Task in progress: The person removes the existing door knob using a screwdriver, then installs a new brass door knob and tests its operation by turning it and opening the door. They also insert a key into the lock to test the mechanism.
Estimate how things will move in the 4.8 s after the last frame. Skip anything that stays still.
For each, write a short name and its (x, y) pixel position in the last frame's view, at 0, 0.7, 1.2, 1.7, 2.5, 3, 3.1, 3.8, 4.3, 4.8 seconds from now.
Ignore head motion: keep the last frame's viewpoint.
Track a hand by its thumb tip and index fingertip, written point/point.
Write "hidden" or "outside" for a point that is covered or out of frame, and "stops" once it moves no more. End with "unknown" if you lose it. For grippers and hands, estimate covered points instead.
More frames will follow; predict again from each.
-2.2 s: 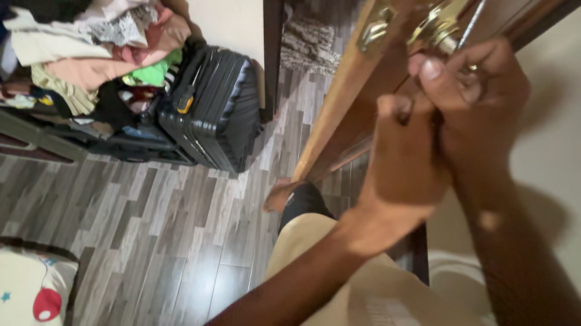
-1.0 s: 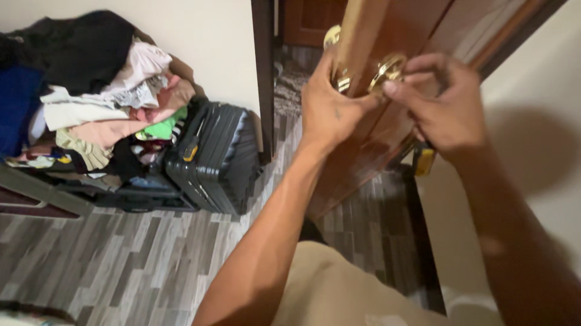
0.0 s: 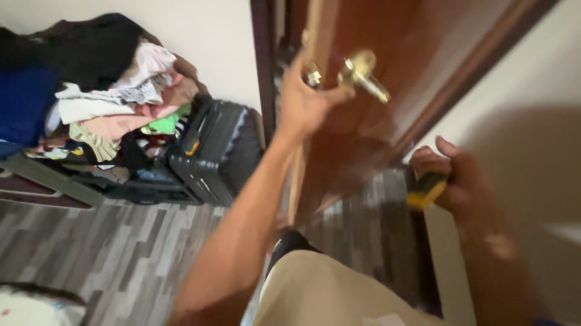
black and yellow screwdriver: (430, 185) (409, 134) hidden hidden (410, 134) (389, 110) (390, 97) (395, 100) (449, 130) (479, 72)
brown wooden door: (372, 109) (357, 151) (339, 159) (348, 152) (366, 148) (355, 114) (354, 109) (387, 51) (407, 61) (407, 61)
round brass cover plate: (357, 70) (384, 93) (376, 92) (368, 91) (383, 88) (357, 72) (354, 62) (360, 63) (420, 78) (446, 37)
left hand: (353, 95)/(333, 49) (370, 110)/(352, 60) (363, 107)/(342, 66) (362, 107)/(333, 54) (371, 103)/(344, 61) (353, 86)/(321, 38) (345, 80)/(316, 38) (350, 77)/(300, 52) (395, 92)/(383, 79) (456, 71)/(434, 48)
right hand: (438, 131)/(423, 143) (456, 102)/(438, 110) unknown

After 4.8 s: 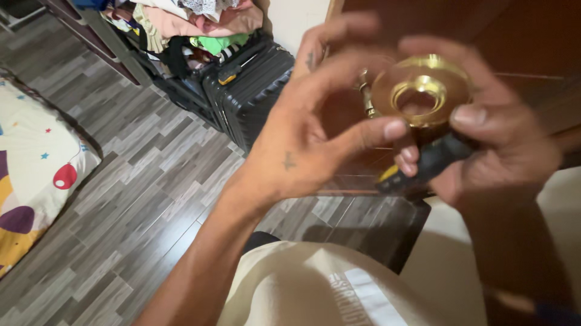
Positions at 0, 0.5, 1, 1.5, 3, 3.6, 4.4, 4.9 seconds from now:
black and yellow screwdriver: (445, 152) (432, 158) (440, 187) (444, 176) (424, 153) (398, 138) (388, 130) (382, 132)
brown wooden door: (454, 54) (454, 54) (454, 54) (454, 54) (454, 54) (454, 54) (405, 102) (412, 95)
round brass cover plate: (420, 93) (421, 93) (414, 117) (413, 138) (379, 105) (368, 84) (368, 78) (367, 74)
left hand: (405, 137)/(396, 98) (415, 137)/(418, 97) (393, 139)/(394, 133) (357, 90)/(366, 118) (359, 111)/(355, 100) (349, 91)/(345, 86) (348, 83)/(320, 42) (344, 78)/(318, 42)
right hand: (453, 114)/(413, 56) (435, 116)/(412, 70) (441, 141)/(404, 126) (434, 128)/(429, 137) (406, 113)/(403, 104) (388, 86)/(390, 81) (382, 69)/(391, 64) (385, 63)/(393, 74)

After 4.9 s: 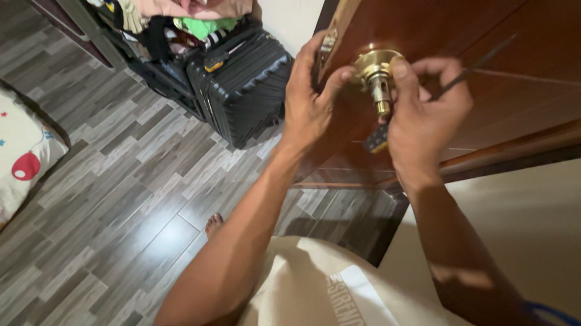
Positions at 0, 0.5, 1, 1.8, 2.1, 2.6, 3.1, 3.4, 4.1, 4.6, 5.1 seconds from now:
black and yellow screwdriver: (390, 127) (386, 134) (398, 128) (410, 123) (410, 126) (388, 133) (371, 132) (379, 128) (392, 131) (393, 126) (382, 128)
brown wooden door: (431, 91) (451, 72) (436, 83) (415, 82) (413, 80) (416, 83) (425, 101) (422, 96) (413, 85) (411, 97) (420, 106)
left hand: (353, 70)/(327, 31) (357, 76)/(328, 28) (362, 82)/(327, 29) (355, 70)/(328, 30) (361, 72)/(328, 38) (386, 51)/(353, 20) (387, 54)/(367, 24) (375, 59)/(362, 34) (352, 80)/(341, 45) (359, 67)/(345, 35) (364, 53)/(350, 37)
right hand: (399, 56)/(405, 69) (401, 58)/(391, 79) (399, 57)/(374, 81) (407, 45)/(375, 64) (410, 53)/(373, 71) (406, 67)/(375, 79) (413, 60)/(374, 65) (405, 50)/(370, 59) (414, 59)/(371, 75) (411, 51)/(382, 56) (414, 50)/(377, 63)

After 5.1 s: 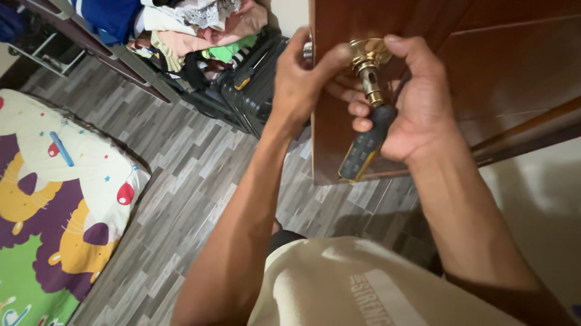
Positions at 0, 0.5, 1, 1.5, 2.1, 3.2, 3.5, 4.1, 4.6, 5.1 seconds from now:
black and yellow screwdriver: (380, 122) (373, 117) (366, 112) (356, 123) (343, 141) (347, 128) (350, 116) (369, 160) (434, 138) (434, 123)
brown wooden door: (431, 86) (432, 86) (344, 61) (348, 72) (336, 81) (329, 74) (336, 65) (384, 24) (436, 38) (439, 36)
round brass cover plate: (366, 54) (360, 52) (368, 43) (367, 47) (368, 84) hidden hidden (349, 17) (363, 33) (363, 32)
brass door knob with spindle: (370, 85) (370, 85) (370, 85) (370, 85) (346, 14) (347, 11) outside (361, 65) stops
left hand: (347, 50)/(336, 36) (310, 44)/(323, 35) (317, 69)/(333, 31) (314, 25)/(340, 20) (388, 2)/(370, 31) (339, 35)/(377, 12) outside (364, 10)/outside (373, 29)/outside (380, 29)/outside
right hand: (394, 36)/(361, 57) (390, 34)/(353, 55) (394, 27)/(353, 46) (392, 33)/(363, 55) (377, 82)/(370, 96) (358, 75)/(391, 72) (358, 66)/(393, 62) (402, 102)/(391, 100) (411, 73)/(392, 63) (403, 42)/(384, 62)

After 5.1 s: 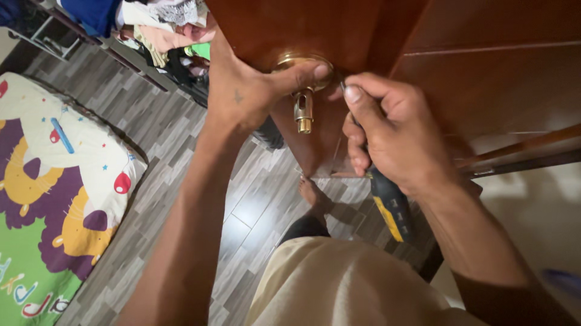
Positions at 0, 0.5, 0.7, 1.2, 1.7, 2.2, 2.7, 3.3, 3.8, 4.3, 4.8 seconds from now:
black and yellow screwdriver: (379, 181) (391, 186) (405, 182) (409, 154) (382, 216) (416, 125) (423, 123) (436, 97) (417, 127) (409, 126) (433, 108)
brown wooden door: (390, 81) (386, 86) (386, 88) (389, 74) (412, 35) (411, 52) (402, 70) (413, 61) (411, 79) (407, 80) (419, 66)
round brass cover plate: (304, 72) (304, 70) (301, 72) (299, 73) (298, 76) (298, 71) (292, 78) (297, 75) (289, 72) (290, 76) (308, 79)
left hand: (322, 70)/(289, 23) (328, 66)/(292, 21) (324, 64)/(296, 34) (329, 59)/(304, 32) (322, 74)/(288, 29) (307, 78)/(265, 29) (314, 78)/(272, 39) (332, 68)/(291, 39) (309, 76)/(252, 33) (313, 76)/(261, 35) (342, 67)/outside
right hand: (348, 88)/(332, 103) (346, 87)/(333, 84) (344, 84)/(331, 90) (349, 77)/(339, 105) (377, 171)/(347, 158) (431, 147)/(397, 110) (438, 132)/(393, 104) (451, 108)/(398, 89) (423, 143)/(390, 113) (414, 139)/(380, 110) (437, 127)/(399, 99)

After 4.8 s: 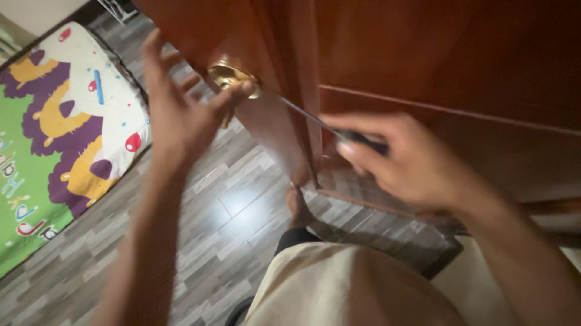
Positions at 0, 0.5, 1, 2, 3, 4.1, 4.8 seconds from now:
black and yellow screwdriver: (347, 136) (376, 166) (368, 166) (252, 231) hidden hidden hidden
brown wooden door: (363, 100) (386, 103) (392, 99) (351, 84) (332, 135) (335, 130) (340, 132)
round brass cover plate: (233, 80) (235, 68) (240, 63) (254, 71) hidden hidden hidden
brass door knob with spindle: (225, 104) (224, 75) (229, 67) (261, 86) hidden (305, 54) (315, 51)
left hand: (261, 77)/(183, 2) (250, 58)/(220, 76) (246, 53)/(223, 67) (253, 79)/(277, 101) (239, 44)/(250, 44) (268, 23)/(309, 44) outside/(309, 48)
right hand: (342, 153)/(324, 120) (371, 179)/(354, 142) (364, 180)/(350, 145) (257, 193)/(257, 197) (262, 127)/(263, 127) (229, 96)/(251, 98) (254, 90)/(262, 99)

